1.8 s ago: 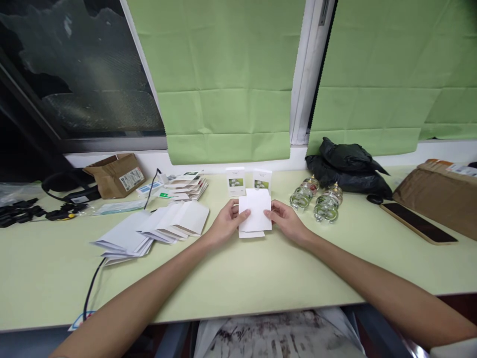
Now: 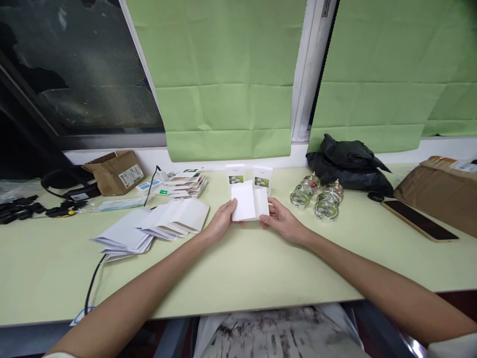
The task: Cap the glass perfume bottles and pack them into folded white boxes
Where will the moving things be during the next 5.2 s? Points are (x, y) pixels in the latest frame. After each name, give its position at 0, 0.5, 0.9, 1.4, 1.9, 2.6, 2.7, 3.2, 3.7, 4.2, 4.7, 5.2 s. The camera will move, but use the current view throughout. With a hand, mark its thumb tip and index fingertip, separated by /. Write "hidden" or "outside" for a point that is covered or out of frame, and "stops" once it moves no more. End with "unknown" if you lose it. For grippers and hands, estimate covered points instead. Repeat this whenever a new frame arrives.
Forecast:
stack of white paper sleeves: (250, 202) (252, 202) (252, 205) (254, 207) (254, 207) (263, 212) stops
stack of white paper sleeves: (195, 214) (195, 214) (195, 214) (195, 214) (195, 214) (195, 214) (195, 214) (200, 215) (224, 217) (236, 212) (243, 209) (244, 209)
left hand: (239, 199)/(246, 205) (253, 210)/(251, 204) (253, 214)/(250, 204) (254, 216)/(250, 206) (251, 210)/(245, 201) (255, 220)/(251, 200) (256, 221)/(253, 201) (210, 206)/(200, 205) (236, 214)/(223, 207) (238, 198)/(233, 195) (232, 192)/(235, 192) (233, 193)/(239, 197)
right hand: (261, 216)/(259, 201) (267, 207)/(259, 203) (264, 213)/(261, 209) (263, 213)/(260, 204) (266, 206)/(261, 207) (271, 206)/(273, 207) (272, 206)/(274, 206) (260, 225)/(254, 213) (264, 218)/(259, 207) (253, 235)/(253, 238) (265, 220)/(260, 210) (257, 225)/(254, 220)

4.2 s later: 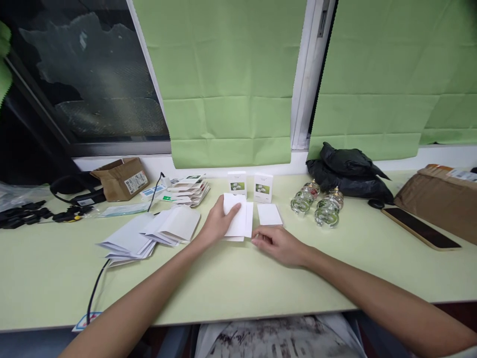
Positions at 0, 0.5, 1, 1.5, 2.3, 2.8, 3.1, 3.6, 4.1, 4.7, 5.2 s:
stack of white paper sleeves: (238, 218) (245, 215) (246, 214) (250, 208) (255, 208) stops
left hand: (240, 204)/(234, 201) (234, 198)/(237, 198) (235, 199)/(241, 203) (241, 204)/(241, 202) (254, 217)/(254, 209) (253, 216)/(255, 208) (254, 216)/(255, 211) (255, 219)/(248, 215) (254, 218)/(257, 211) (253, 214)/(253, 208) (257, 221)/(252, 213)
right hand: (255, 241)/(255, 244) (266, 226)/(262, 217) (259, 231)/(256, 226) (262, 223)/(258, 219) (268, 216)/(267, 197) (265, 218)/(264, 211) (265, 219)/(264, 210) (264, 220)/(262, 216) (264, 220)/(264, 209) (270, 212)/(264, 209) (266, 216)/(267, 216)

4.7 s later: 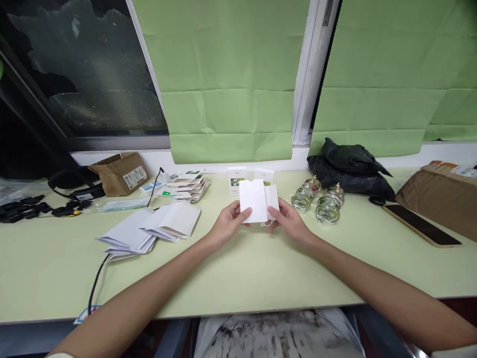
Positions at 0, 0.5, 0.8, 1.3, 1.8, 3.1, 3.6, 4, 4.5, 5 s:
stack of white paper sleeves: (257, 201) (257, 205) (258, 204) (266, 192) (274, 186) (266, 195) (267, 195) (267, 196) (262, 196) (259, 196)
small white box with green picture: (236, 181) (236, 181) (236, 181) (236, 182) (240, 190) (254, 222) (257, 223) stops
left hand: (253, 210)/(253, 204) (257, 217)/(252, 209) (241, 200)/(242, 197) (239, 184)/(227, 170) (233, 192)/(229, 179) (242, 219)/(248, 214) (242, 222)/(250, 217) (245, 223)/(249, 215) (246, 221)/(245, 195) (247, 224)/(242, 192)
right hand: (270, 208)/(264, 205) (267, 212)/(267, 212) (266, 212)/(267, 210) (273, 203)/(275, 200) (279, 198)/(280, 197) (273, 206)/(272, 195) (274, 208)/(272, 197) (273, 212)/(271, 200) (272, 209)/(271, 190) (275, 209)/(275, 188)

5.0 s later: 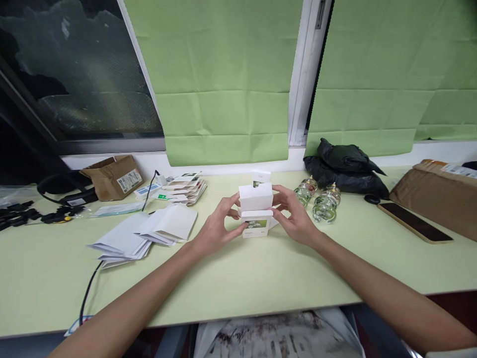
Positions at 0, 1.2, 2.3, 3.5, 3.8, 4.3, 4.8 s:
left hand: (244, 226)/(238, 194) (247, 230)/(242, 224) (244, 226)/(248, 214) (244, 216)/(244, 206) (239, 208)/(245, 203) (241, 213)/(245, 205) (243, 219)/(245, 209)
right hand: (272, 210)/(271, 189) (271, 217)/(266, 216) (268, 228)/(261, 227) (266, 223)/(262, 223) (266, 220)/(266, 224) (266, 222)/(256, 219) (264, 223)/(256, 222)

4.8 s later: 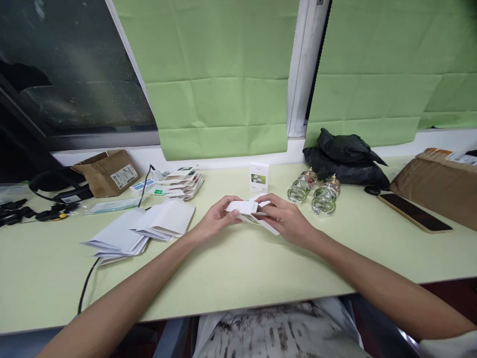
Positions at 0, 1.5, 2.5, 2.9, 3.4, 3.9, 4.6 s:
stack of white paper sleeves: hidden (263, 205) (263, 205) (259, 206) (265, 215) stops
small white box with green picture: (252, 214) (221, 187) (225, 188) (225, 189) (237, 191) (242, 192) (236, 189)
left hand: (241, 214)/(242, 203) (221, 197)/(216, 191) (226, 202)/(220, 195) (225, 203)/(222, 197) (242, 208)/(243, 199) (244, 210)/(247, 202) (241, 209)/(239, 194)
right hand: (262, 217)/(254, 216) (265, 209)/(269, 196) (265, 211)/(268, 200) (263, 210)/(259, 204) (260, 206)/(259, 193) (259, 205)/(264, 198) (263, 204)/(262, 196)

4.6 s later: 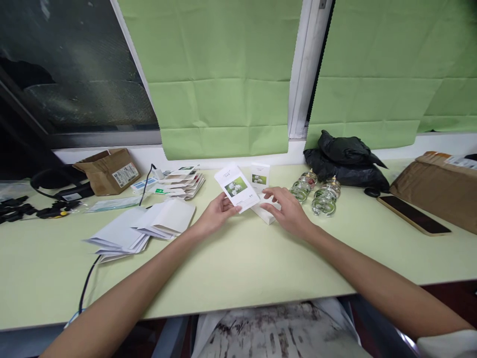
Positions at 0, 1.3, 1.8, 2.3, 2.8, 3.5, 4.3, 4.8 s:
stack of white paper sleeves: (265, 213) (261, 219) (249, 208) (249, 199) (245, 198) (263, 193) (306, 163) (283, 172)
small white box with green picture: (237, 189) (227, 185) stops
small white box with green picture: (259, 177) (259, 177) (259, 177) (259, 177) (259, 177) (259, 177) (263, 180) (255, 208)
left hand: (242, 208)/(240, 194) (251, 219)/(242, 219) (251, 216)/(240, 195) (249, 212)/(244, 199) (248, 211)/(243, 197) (253, 211)/(251, 194) (271, 182)/(253, 164) (260, 223)/(254, 193)
right hand: (263, 205)/(263, 196) (265, 212)/(265, 201) (260, 214)/(264, 190) (257, 219)/(254, 202) (259, 220)/(251, 202) (268, 200)/(271, 195) (301, 173)/(309, 173) (284, 182)/(286, 177)

